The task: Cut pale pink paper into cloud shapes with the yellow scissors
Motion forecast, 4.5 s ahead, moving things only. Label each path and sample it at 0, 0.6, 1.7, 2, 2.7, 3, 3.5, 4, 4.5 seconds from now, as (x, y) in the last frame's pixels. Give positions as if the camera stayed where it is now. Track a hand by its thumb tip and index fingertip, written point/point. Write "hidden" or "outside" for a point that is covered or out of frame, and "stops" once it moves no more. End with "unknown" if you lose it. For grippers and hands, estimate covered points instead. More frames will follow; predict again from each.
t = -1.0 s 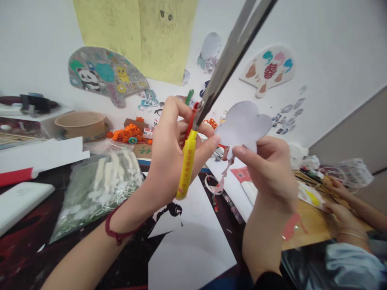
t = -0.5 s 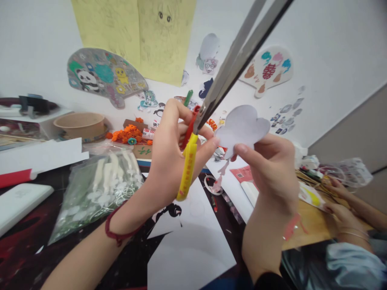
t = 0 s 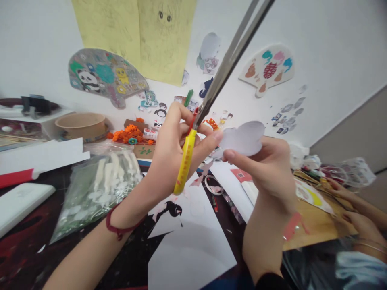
yellow and red handled scissors: (199, 118) (211, 127) (215, 132) (213, 131) (240, 154) (241, 156) (240, 155) (240, 155) (243, 155)
pale pink paper cutout: (242, 139) (244, 140) (237, 149) (234, 148) (316, 135) (323, 135) (321, 144) (319, 150) (318, 153)
left hand: (225, 137)/(197, 128) (225, 152)/(203, 136) (231, 155)/(203, 140) (222, 149)/(202, 137) (246, 165)/(221, 145) (242, 166)/(222, 152) (241, 165)/(220, 156) (239, 166)/(218, 163) (243, 167)/(220, 166)

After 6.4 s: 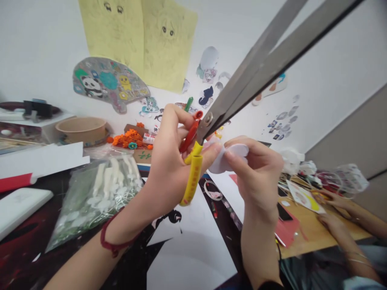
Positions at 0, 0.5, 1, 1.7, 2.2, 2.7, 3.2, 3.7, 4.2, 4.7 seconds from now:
yellow and red handled scissors: (206, 124) (241, 157) (239, 157) (239, 155) (239, 156) (236, 149) (199, 128) (198, 128) (206, 136) (195, 126)
pale pink paper cutout: (229, 156) (284, 143) (294, 144) (294, 145) (294, 145) (294, 148) (237, 163) (239, 151) (193, 147) (223, 133)
left hand: (222, 145)/(197, 134) (251, 174)/(217, 152) (244, 172)/(218, 157) (243, 173)/(219, 162) (241, 172)/(218, 163) (242, 167)/(211, 157) (233, 150)/(204, 139) (227, 148)/(201, 130) (212, 150)/(193, 137) (211, 143)/(188, 133)
right hand: (224, 153)/(225, 154) (269, 143)/(275, 143) (283, 145)/(288, 146) (279, 144)/(283, 150) (278, 145)/(284, 149) (279, 144)/(283, 147) (237, 154)/(238, 158) (249, 139)/(243, 137) (230, 134)/(206, 146) (220, 137)/(220, 154)

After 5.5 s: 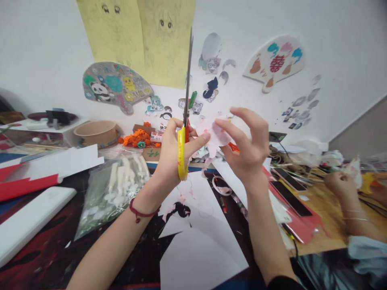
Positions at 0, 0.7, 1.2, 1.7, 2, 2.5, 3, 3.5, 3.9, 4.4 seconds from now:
yellow and red handled scissors: (186, 121) (188, 122) (190, 123) (201, 127) (187, 124) (167, 143) (154, 156) (159, 164) (162, 167) (148, 161)
pale pink paper cutout: (215, 135) (218, 129) (217, 131) (225, 142) (213, 135) (188, 148) (175, 164) (176, 181) stops
left hand: (215, 136)/(188, 131) (218, 138)/(190, 127) (219, 139)/(190, 130) (225, 147)/(198, 137) (212, 137)/(192, 134) unknown
right hand: (224, 133)/(221, 119) (228, 132)/(228, 137) (220, 137)/(217, 133) (244, 122)/(242, 124) (224, 136)/(219, 136) (196, 151)/(195, 156) (198, 162)/(197, 155) (189, 178)/(183, 172) (190, 179)/(183, 179) (186, 175)/(187, 180)

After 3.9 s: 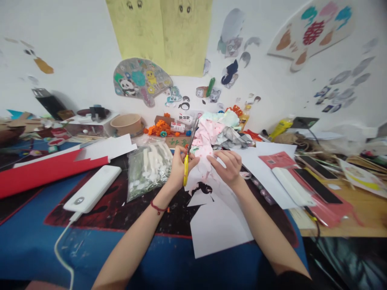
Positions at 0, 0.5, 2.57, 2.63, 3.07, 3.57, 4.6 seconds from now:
yellow and red handled scissors: (189, 148) (177, 144) (184, 146) (184, 146) (184, 146) (186, 147) (194, 153)
pale pink paper cutout: (203, 164) (202, 161) (203, 145) (202, 145) (203, 144) (208, 144) (213, 156)
left hand: (202, 158)/(187, 154) (191, 149)/(178, 150) (200, 154)/(182, 150) (199, 153)/(182, 150) (199, 153)/(182, 151) (200, 154)/(183, 152) (205, 162)/(189, 156)
right hand: (212, 161)/(206, 159) (209, 157)/(209, 161) (196, 152)/(199, 151) (196, 150)/(202, 155) (196, 152)/(205, 155) (200, 154)/(208, 157) (204, 158)/(206, 160)

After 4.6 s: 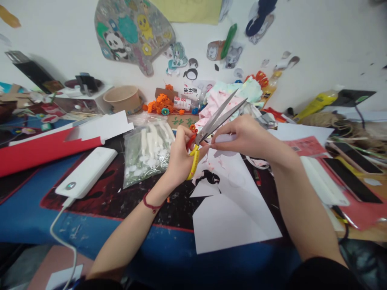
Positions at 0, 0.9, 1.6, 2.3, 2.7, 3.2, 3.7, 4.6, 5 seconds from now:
yellow and red handled scissors: (200, 138) (193, 127) (198, 136) stops
pale pink paper cutout: (226, 142) (240, 126) (246, 115) (245, 119) (246, 120) (251, 120) (259, 118) (261, 117) (262, 116)
left hand: (214, 149)/(192, 141) (204, 140)/(188, 135) (208, 148)/(191, 140) (212, 150)/(192, 145) (211, 149)/(192, 145) (211, 149)/(191, 147) (208, 148)/(189, 147) stops
right hand: (212, 144)/(216, 147) (225, 123)/(227, 125) (232, 115)/(234, 113) (233, 114)/(234, 114) (234, 114)/(236, 115) (235, 114)/(238, 116) (240, 118)/(244, 118) (241, 117)/(244, 120) (242, 118)/(245, 121)

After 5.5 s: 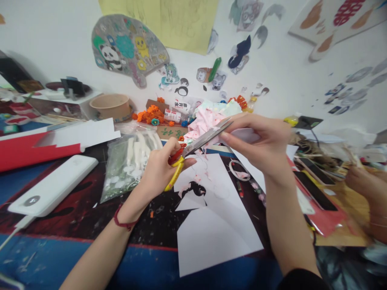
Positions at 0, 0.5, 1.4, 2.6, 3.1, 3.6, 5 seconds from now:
yellow and red handled scissors: (187, 150) (187, 104) (223, 80) (224, 80) (226, 85) (223, 81) (244, 114)
pale pink paper cutout: (239, 135) (242, 125) (268, 97) (277, 92) (280, 99) (282, 95) outside
left hand: (193, 160)/(176, 159) (211, 124)/(191, 113) (240, 104)/(216, 89) (244, 108)/(218, 90) (247, 112)/(217, 94) (239, 103)/(213, 92) (251, 127)/(228, 117)
right hand: (223, 135)/(225, 139) (225, 130)/(227, 129) (245, 109)/(250, 108) (239, 108)/(246, 111) (241, 110)/(249, 117) (242, 106)/(251, 105) (317, 75)/(317, 69)

